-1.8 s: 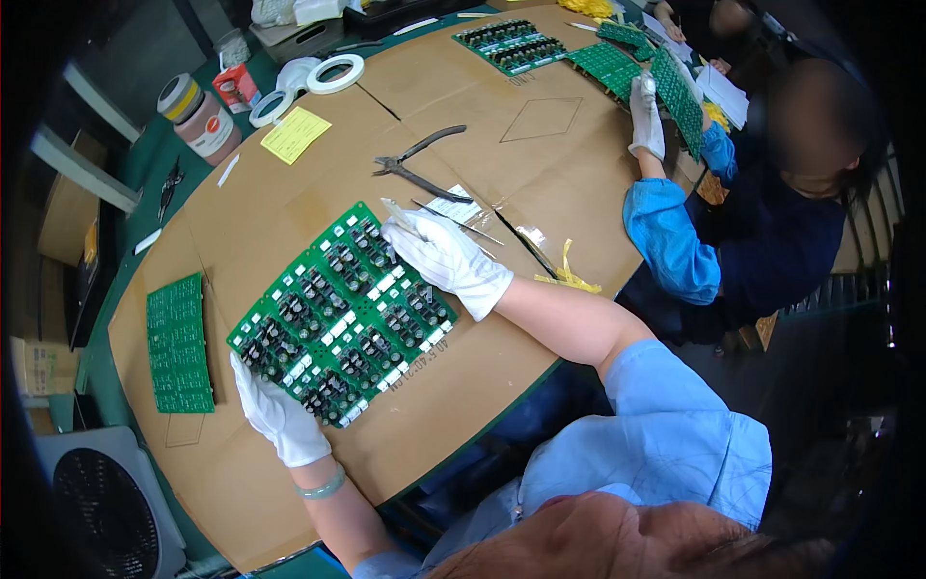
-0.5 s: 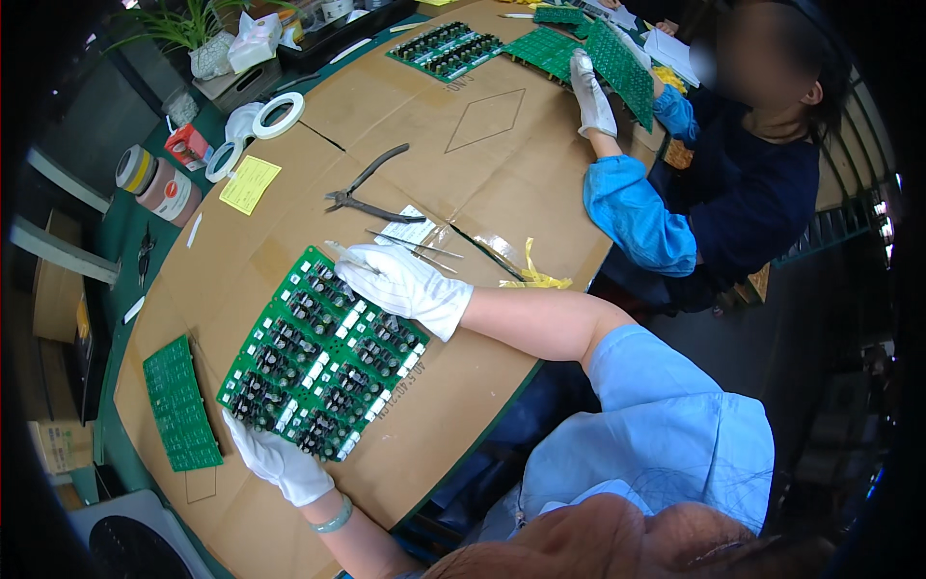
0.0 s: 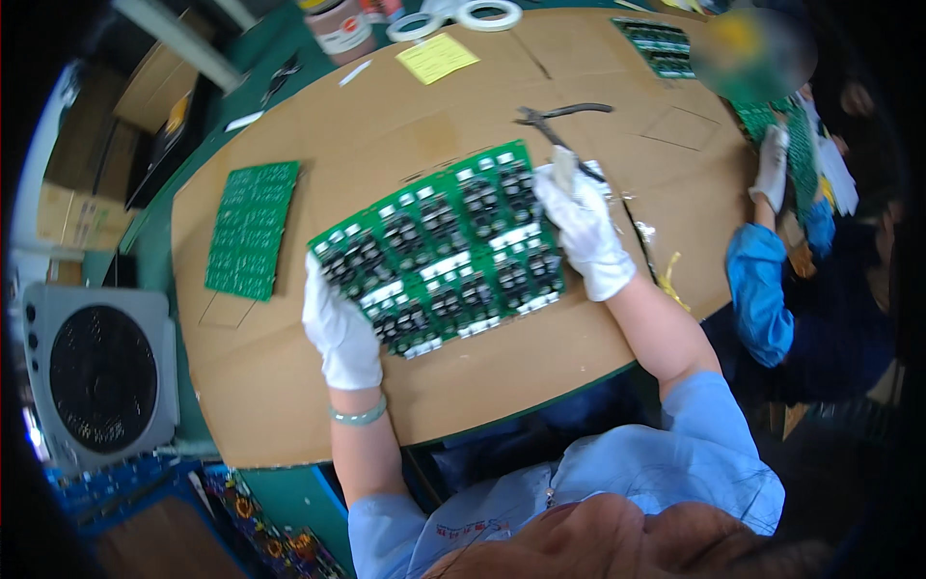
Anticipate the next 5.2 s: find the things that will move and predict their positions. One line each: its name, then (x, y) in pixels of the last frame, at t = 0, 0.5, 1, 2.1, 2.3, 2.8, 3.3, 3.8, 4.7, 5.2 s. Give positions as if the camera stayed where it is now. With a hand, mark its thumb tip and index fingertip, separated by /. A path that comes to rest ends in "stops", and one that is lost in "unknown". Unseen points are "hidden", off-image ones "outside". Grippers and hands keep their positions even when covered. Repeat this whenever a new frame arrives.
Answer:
small beige hand tool: (564, 166) (570, 165) (578, 161) (581, 161) (576, 163) (579, 162) (579, 160) (583, 156) (581, 155) (576, 151)
left hand: (331, 275)/(328, 241) (324, 268)/(332, 236) (312, 272)/(341, 238) (311, 264)/(340, 237) (312, 269)/(337, 240) (329, 272)/(333, 237) (339, 269)/(331, 236) (313, 268)/(341, 236) (315, 275)/(339, 241) (319, 279)/(342, 241)
right hand: (540, 186)/(530, 179) (547, 189)/(533, 173) (554, 178)/(538, 171) (553, 193)/(541, 178) (549, 200)/(539, 179) (548, 208)/(547, 168) (551, 201)/(545, 172) (554, 194)/(547, 168) (559, 191)/(548, 167) (560, 171)/(544, 153)

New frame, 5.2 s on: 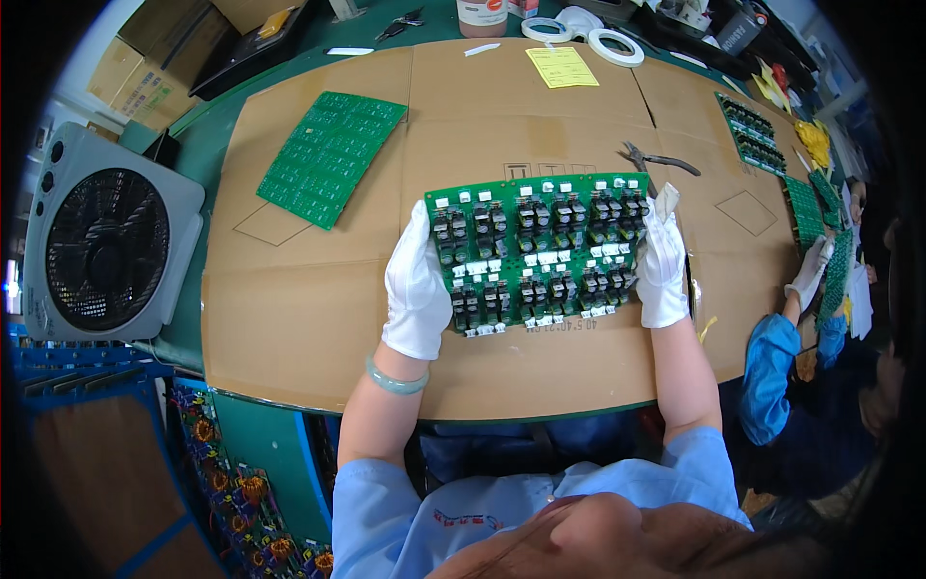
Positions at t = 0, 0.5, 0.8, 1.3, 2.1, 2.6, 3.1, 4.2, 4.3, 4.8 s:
left hand: (417, 223)/(451, 196) (419, 214)/(455, 192) (422, 211)/(466, 195) (420, 215)/(469, 200) (409, 212)/(472, 198) (409, 211)/(465, 199) (449, 236)/(427, 196) (442, 223)/(434, 195) (441, 223)/(433, 194) (438, 228)/(423, 194)

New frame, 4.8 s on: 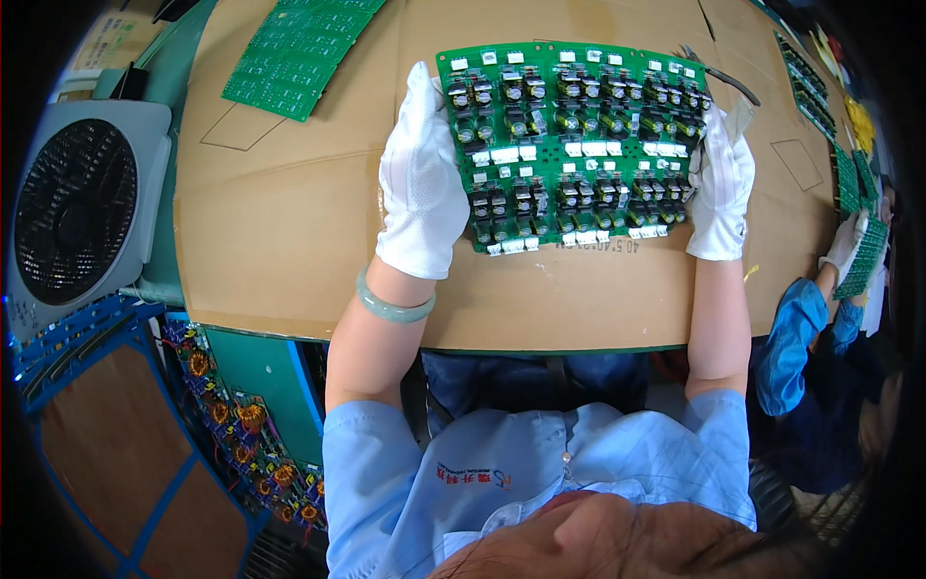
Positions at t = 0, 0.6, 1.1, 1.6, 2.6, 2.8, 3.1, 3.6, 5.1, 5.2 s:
small beige hand tool: (738, 119) (744, 126) (745, 128) (744, 126) (746, 128) (749, 128) (747, 126) (747, 129) (757, 144) (760, 148)
left hand: (447, 105)/(427, 63) (411, 85)/(453, 71) (430, 113)/(420, 67) (427, 117)/(421, 65) (419, 118)/(417, 63) (419, 120)/(415, 68) (444, 100)/(439, 71) (450, 73)/(449, 75) (443, 125)/(453, 46) (441, 124)/(451, 41)

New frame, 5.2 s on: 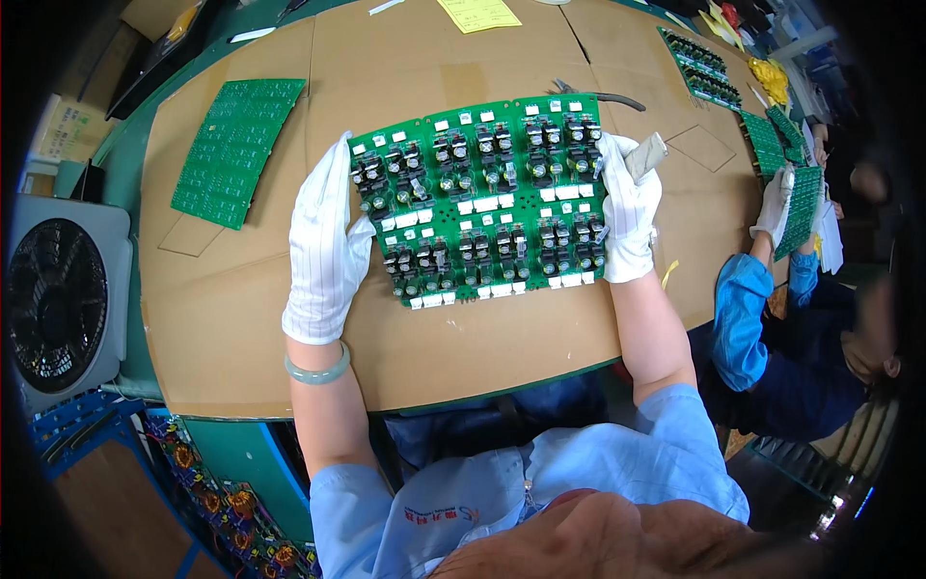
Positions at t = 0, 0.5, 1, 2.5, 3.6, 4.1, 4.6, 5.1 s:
small beige hand tool: (645, 156) (652, 162) (648, 160) (647, 151) (631, 141) (611, 129) (608, 127) (604, 125)
right hand: (601, 144)/(594, 141) (605, 148)/(598, 143) (606, 147)/(597, 142) (615, 142)/(595, 134) (599, 138)/(585, 134) (580, 138)/(569, 128) (576, 134)/(562, 129) (573, 138)/(562, 133)

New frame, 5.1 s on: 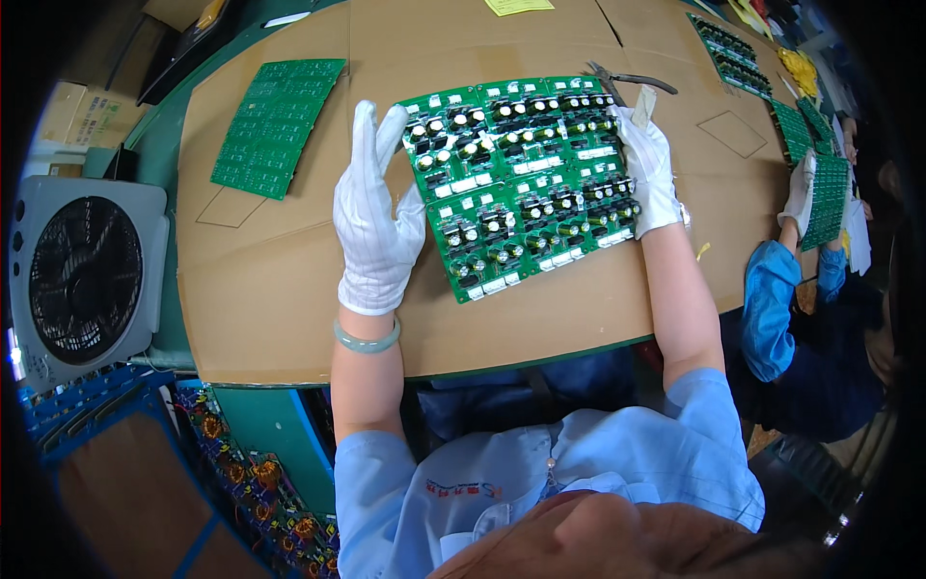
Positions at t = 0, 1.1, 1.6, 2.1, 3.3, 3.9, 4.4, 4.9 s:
green circuit board panel with components: (527, 182) (530, 175) (535, 173) (536, 171) (548, 178) (516, 127) (526, 133) (523, 150)
small beige hand tool: (644, 106) (657, 109) (663, 110) (668, 112) (703, 134) (661, 123) stops
left hand: (424, 168)/(367, 108) (405, 163)/(434, 110) (411, 160)/(441, 109) (417, 153)/(446, 106) (421, 161)/(433, 114) (438, 181)/(426, 144) (444, 181)/(439, 145) (428, 170)/(392, 126)
right hand: (615, 116)/(604, 111) (625, 113)/(608, 91) (627, 112)/(613, 90) (635, 109)/(621, 86) (674, 113)/(636, 88) (624, 124)/(612, 134) (640, 108)/(620, 114) (631, 114)/(614, 104)

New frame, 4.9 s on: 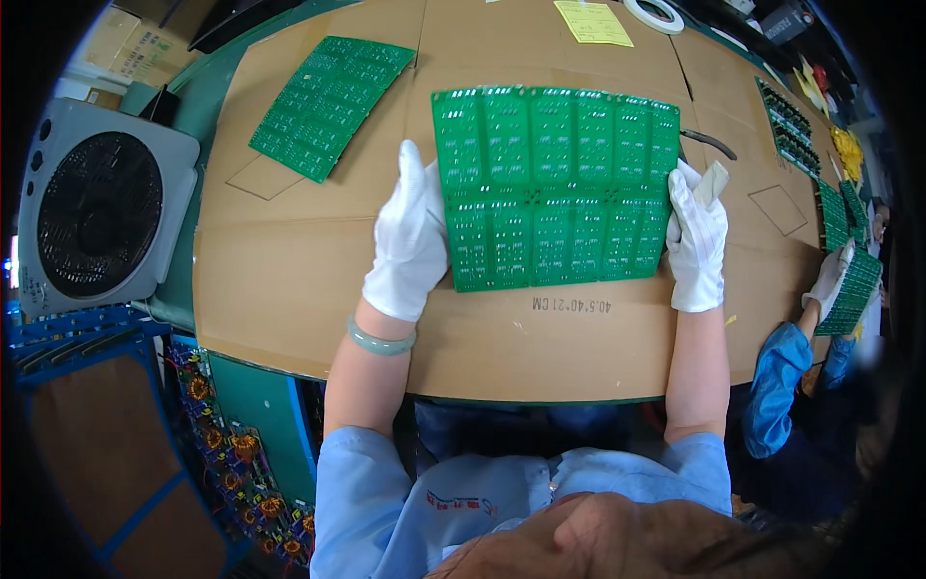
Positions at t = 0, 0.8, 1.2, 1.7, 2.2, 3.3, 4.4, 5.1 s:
green circuit board panel with components: (561, 191) (568, 207) (571, 208) (571, 207) (569, 206) (568, 218) stops
small beige hand tool: (710, 184) (720, 209) (721, 208) (712, 202) (711, 200) (728, 205) (727, 214) (729, 220)
left hand: (460, 192)/(432, 140) (469, 198)/(448, 145) (473, 204)/(448, 144) (465, 200)/(451, 142) (476, 204)/(459, 145) (477, 208)/(433, 141) (416, 159)/(478, 138) (410, 158)/(467, 142)
right hand: (679, 174)/(663, 159) (689, 190)/(674, 170) (686, 190)/(675, 170) (679, 185)/(668, 166) (678, 182)/(666, 165) (693, 197)/(678, 178) (694, 207)/(669, 189) (697, 213)/(663, 194)

